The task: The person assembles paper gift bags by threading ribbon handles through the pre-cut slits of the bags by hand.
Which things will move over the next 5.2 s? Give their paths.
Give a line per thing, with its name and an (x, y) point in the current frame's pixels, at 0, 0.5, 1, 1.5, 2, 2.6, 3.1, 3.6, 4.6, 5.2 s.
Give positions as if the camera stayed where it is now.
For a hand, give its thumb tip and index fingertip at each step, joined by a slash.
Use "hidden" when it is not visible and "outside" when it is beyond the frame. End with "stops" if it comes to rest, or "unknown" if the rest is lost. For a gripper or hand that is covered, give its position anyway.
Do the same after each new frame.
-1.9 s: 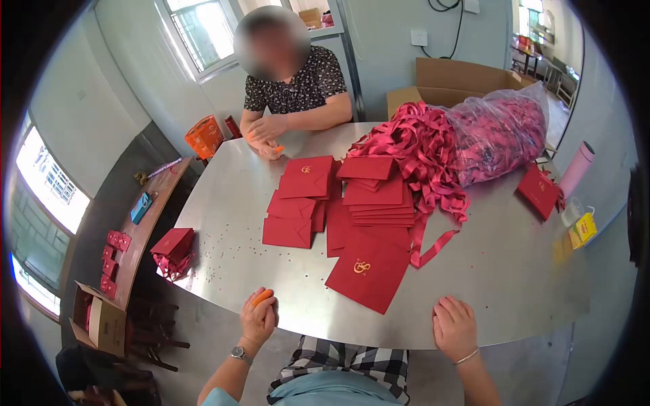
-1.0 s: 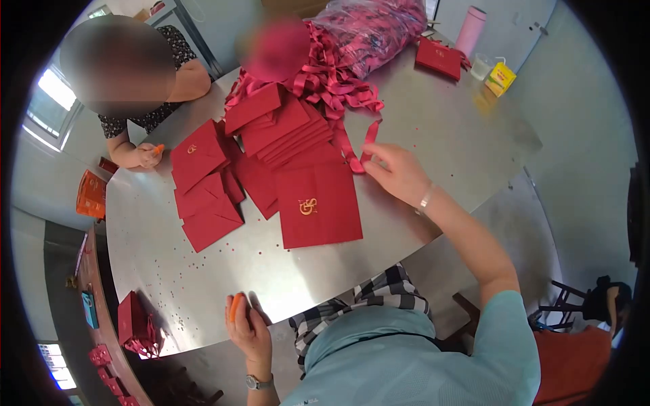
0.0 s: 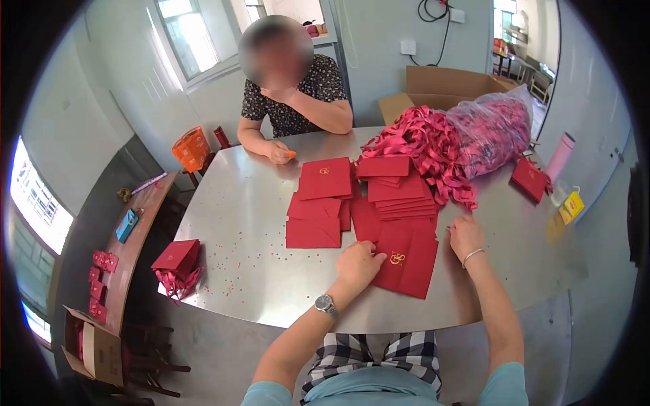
red paper gift bag with gold logo: (403, 262) (402, 266) (397, 252) (392, 256) (389, 260) (385, 263) (387, 268) (388, 268) (385, 266) (387, 274)
pink satin ribbon: (452, 231) (463, 254) (454, 242) (448, 243) (435, 234) (423, 236) (422, 239) (423, 239) hidden (421, 240)
left hand: (382, 254)/(371, 250) (382, 255)/(372, 251) (381, 239)/(379, 229) (386, 238)/(389, 234) (378, 243)/(381, 240) (376, 249)/(379, 244) (377, 252)/(376, 246) (378, 253)/(379, 245) (375, 252)/(375, 245) (374, 255)/(374, 254)
right hand: (453, 227)/(456, 225) (414, 239)/(416, 238) (411, 230)/(414, 226) (405, 239)/(409, 232) (396, 243)/(393, 239) (386, 242)/(386, 240) (384, 249)/(384, 248) (389, 248)/(387, 247) (384, 244)/(377, 235) (382, 250)/(382, 244)

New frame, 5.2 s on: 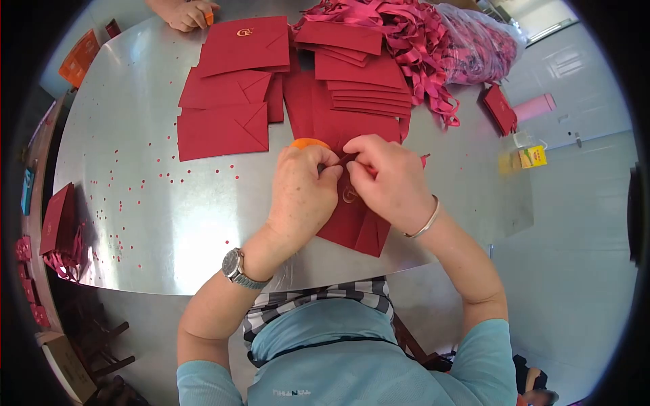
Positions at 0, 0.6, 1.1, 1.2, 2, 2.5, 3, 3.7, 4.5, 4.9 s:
red paper gift bag with gold logo: (354, 201) (364, 202) (360, 215) (360, 216) (370, 234) (377, 208) (378, 206) (378, 207) (366, 197) (366, 180)
pink satin ribbon: (424, 160) (425, 161) (427, 162) (429, 161) (364, 187) (378, 141) (412, 182) (391, 174) (417, 169) (387, 151)
left hand: (333, 170)/(332, 167) (340, 171)/(336, 167) (343, 171)/(346, 162) (345, 176)/(350, 164) (347, 182)/(348, 177) (358, 192)/(353, 175) (357, 183)/(356, 179) (349, 183)/(347, 182) (332, 177)/(336, 168) (331, 182)/(329, 173)
right hand: (353, 164)/(355, 156) (364, 164)/(355, 146) (359, 180)/(363, 169) (360, 180)/(365, 169) (377, 206)/(383, 190) (392, 170)/(398, 160) (389, 136)/(402, 140) (431, 141)/(422, 128) (474, 242)/(468, 208) (390, 201)/(382, 192)

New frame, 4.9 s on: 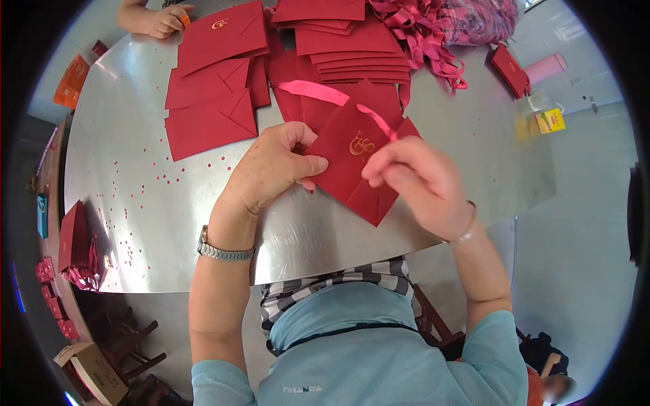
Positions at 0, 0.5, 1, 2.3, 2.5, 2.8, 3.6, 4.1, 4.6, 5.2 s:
red paper gift bag with gold logo: (364, 155) (353, 153) (352, 154) (361, 152) (366, 158) (370, 171) (372, 163) (365, 168) (349, 167) (351, 163)
pink satin ribbon: (376, 119) (363, 107) (364, 107) (355, 95) (360, 100) (362, 120) (363, 125) (361, 129) (348, 128) (346, 124)
left hand: (324, 161)/(322, 152) (319, 145)/(320, 137) (323, 147)/(323, 138) (326, 144)/(330, 134) (329, 145)/(337, 146) (334, 175)/(337, 170) (343, 183)/(346, 181) (335, 195)/(344, 186) (323, 190)/(330, 184) (323, 189)/(332, 184)
right hand: (386, 177)/(375, 166) (343, 143)/(345, 141) (334, 139)/(347, 141) (333, 147)/(344, 129) (339, 163)/(354, 140) (341, 186)/(356, 162) (350, 202)/(363, 181) (346, 213)/(368, 187) (336, 212)/(351, 185) (335, 211)/(353, 176)

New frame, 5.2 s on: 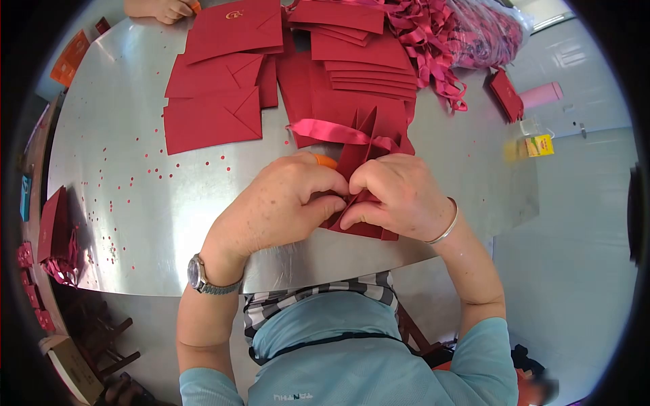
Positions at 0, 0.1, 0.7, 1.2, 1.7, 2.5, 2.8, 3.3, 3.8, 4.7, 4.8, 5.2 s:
red paper gift bag with gold logo: (364, 178) (365, 181) (370, 178) (367, 179) (370, 180) (348, 186) (350, 185) (350, 189) (357, 230) (350, 247) (350, 248) (346, 256)
pink satin ribbon: (361, 137) (363, 139) (370, 139) (381, 157) (352, 160) (319, 157) (320, 154) (326, 156) (346, 191) (337, 172) (336, 174) (334, 190)
left hand: (333, 200)/(343, 196) (336, 202)/(342, 196) (331, 193)/(340, 188) (310, 173)/(318, 168) (254, 174)/(258, 165) (202, 151)/(202, 143) (211, 120)/(208, 112) (295, 186)/(282, 173) (304, 202)/(298, 189) (344, 205)/(339, 192) (343, 206)/(336, 195) (332, 215)/(326, 210)
right hand: (342, 224)/(364, 190) (345, 225)/(364, 191) (346, 209)/(359, 187) (339, 245)/(337, 230) (346, 237)/(344, 221) (349, 195)/(345, 194) (349, 213)/(344, 210) (357, 228)/(351, 220) (376, 165)/(374, 158) (355, 178)/(356, 167) (355, 180)/(356, 169) (348, 186)/(350, 175)

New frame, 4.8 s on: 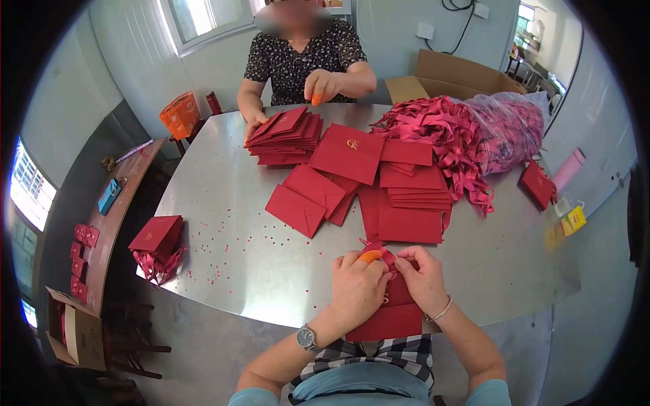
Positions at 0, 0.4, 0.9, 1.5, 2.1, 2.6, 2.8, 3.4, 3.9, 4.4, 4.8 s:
red paper gift bag with gold logo: (390, 304) (386, 308) (379, 306) (384, 321) (390, 325) (372, 286) (376, 252) (383, 271) (376, 269) (385, 277) (387, 277)
pink satin ribbon: (387, 258) (384, 267) (377, 283) (377, 301) (375, 306) (345, 276) (342, 250) (366, 225) (361, 220) (382, 227) (379, 220)
pink satin ribbon: (447, 218) (447, 218) (447, 218) (447, 218) (447, 218) (447, 218) (447, 218) (449, 215) (451, 212) (466, 247) (460, 244)
left hand: (388, 276)/(385, 269) (381, 281)/(378, 278) (362, 270)/(368, 261) (350, 282)/(358, 280) (369, 292)/(374, 274) (347, 266)/(349, 266) (345, 241)/(344, 234) (343, 257)/(349, 245) (360, 247)/(351, 242) (379, 252)/(380, 242) (383, 250)/(387, 245)
right hand: (397, 261)/(399, 256) (392, 264)/(394, 258) (392, 269)/(393, 264) (393, 279)/(390, 270) (387, 290)/(382, 275) (413, 247)/(413, 240) (406, 274)/(406, 240) (448, 235)/(444, 225) (448, 238)/(448, 233) (408, 260)/(407, 255) (399, 254)/(402, 249)

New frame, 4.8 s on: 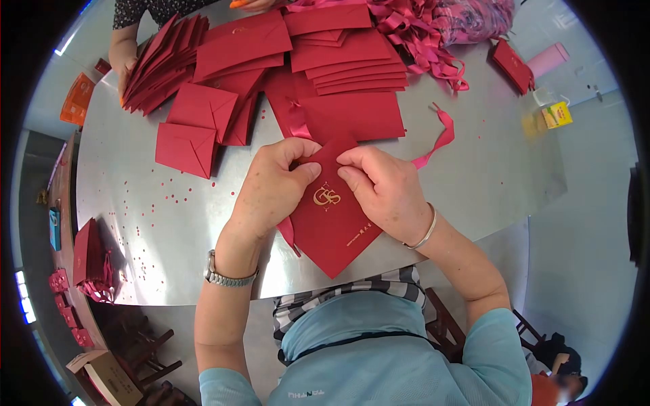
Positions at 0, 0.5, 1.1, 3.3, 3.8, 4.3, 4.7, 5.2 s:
red paper gift bag with gold logo: (333, 206) (332, 211) (332, 215) hidden (338, 233) (339, 223) stops
pink satin ribbon: (299, 122) (297, 128) (298, 129) hidden hidden (292, 136) stops
pink satin ribbon: (441, 142) (423, 134) (419, 137) hidden (425, 164) (417, 145) (417, 143) (418, 135)
right hand: (343, 170)/(346, 160) (332, 165)/(337, 160) (344, 177)/(337, 170) unknown

